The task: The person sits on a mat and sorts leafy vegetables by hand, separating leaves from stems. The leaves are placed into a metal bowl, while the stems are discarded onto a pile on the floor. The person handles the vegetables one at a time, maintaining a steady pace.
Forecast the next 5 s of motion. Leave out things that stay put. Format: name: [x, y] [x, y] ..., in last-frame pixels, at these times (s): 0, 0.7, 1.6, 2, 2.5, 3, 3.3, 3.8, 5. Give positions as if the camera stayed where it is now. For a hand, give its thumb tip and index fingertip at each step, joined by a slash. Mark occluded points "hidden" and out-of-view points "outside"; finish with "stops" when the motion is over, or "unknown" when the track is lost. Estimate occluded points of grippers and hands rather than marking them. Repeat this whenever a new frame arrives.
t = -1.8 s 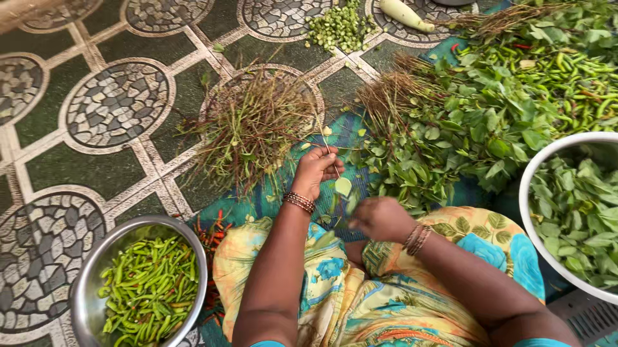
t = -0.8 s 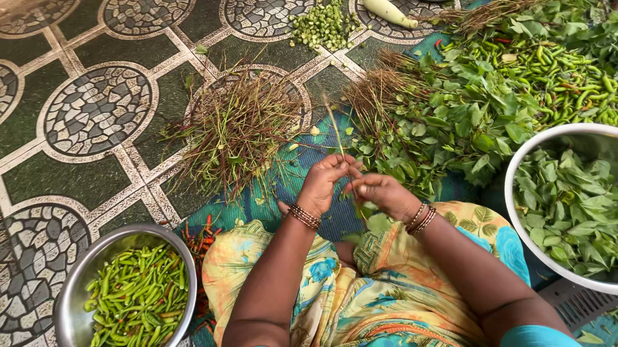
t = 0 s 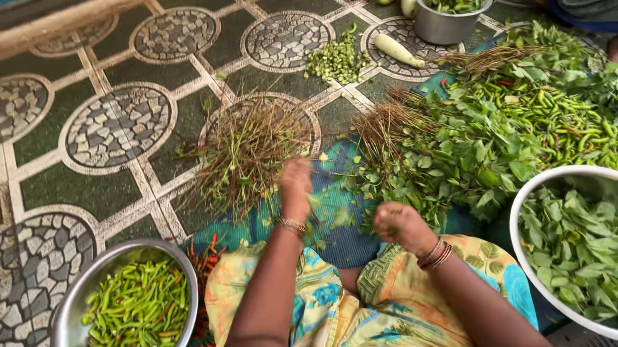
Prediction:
leafy stem: [307, 188] [364, 213] [360, 190] [321, 172] [306, 169] [282, 174] [267, 193] [292, 173] [377, 196]
handful of plucked green leaves: hidden [378, 234] [379, 224] [372, 211] hidden hidden hidden [367, 227] [374, 230]
left hand: [314, 166]/[316, 163] [364, 211]/[366, 208] [362, 202]/[360, 207] [331, 184]/[333, 187] [305, 162]/[310, 166] [277, 162]/[281, 168] [253, 173]/[259, 178] [283, 166]/[288, 169] [368, 199]/[377, 196]
right hand: [380, 213]/[380, 222] [364, 223]/[365, 235] [378, 216]/[371, 220] [368, 199]/[361, 195] [337, 238]/[335, 238] [337, 244]/[339, 256] [329, 252]/[333, 263] [372, 207]/[366, 208] [375, 213]/[369, 212]

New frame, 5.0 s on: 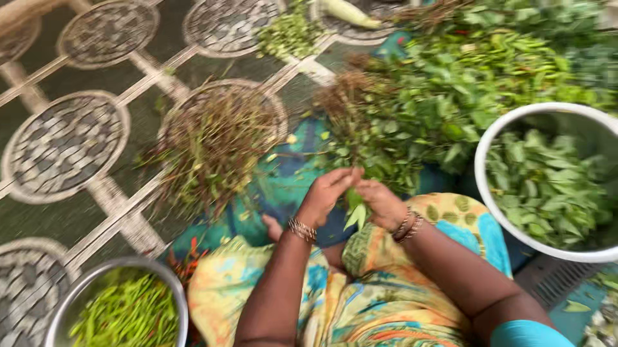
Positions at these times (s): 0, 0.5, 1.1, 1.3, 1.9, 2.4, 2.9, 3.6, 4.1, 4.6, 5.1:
leafy stem: hidden hidden hidden hidden [390, 135] [341, 153] [316, 161] [301, 167] [300, 169] [310, 186] [240, 156]
handful of plucked green leaves: [356, 209] [441, 190] [549, 165] hidden hidden hidden hidden hidden hidden hidden hidden
left hand: [346, 178]/[354, 174] [350, 178]/[353, 178] [233, 167]/[210, 153] [270, 173]/[259, 162] [289, 179]/[278, 166] [321, 167]/[320, 159] [324, 169]/[322, 172] [296, 163]/[298, 163] [299, 164]/[304, 165] [311, 167]/[315, 170] [236, 158]/[246, 161]
right hand: [355, 191]/[349, 191] [343, 204]/[347, 202] [535, 156]/[558, 150] [450, 142]/[450, 139] [397, 120]/[393, 120] [350, 170]/[347, 169] [329, 188]/[326, 188] [318, 215]/[321, 218] [345, 179]/[339, 176] [315, 219]/[321, 218] [341, 188]/[333, 189]

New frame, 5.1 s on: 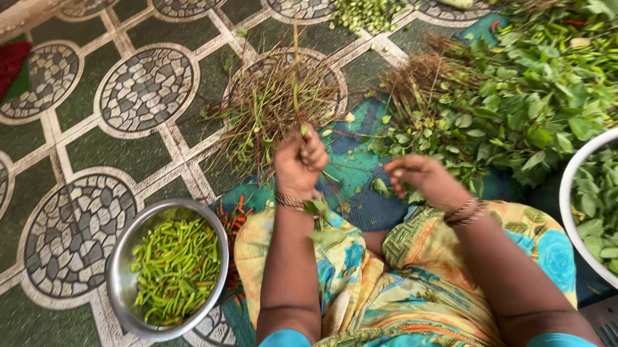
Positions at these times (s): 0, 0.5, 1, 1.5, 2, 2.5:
leafy stem: [300, 130] [315, 134] [313, 131] [297, 133] [270, 135] [275, 147]
left hand: [296, 131]/[305, 136] [319, 145]/[330, 154] [313, 142]/[320, 144] [297, 141]/[307, 143] [270, 136]/[276, 136] [270, 140]/[275, 142]
right hand: [393, 178]/[384, 177] [391, 205]/[374, 211] [370, 196]/[366, 203] [368, 187]/[362, 198] [369, 202]/[365, 208] [343, 240]/[345, 232]

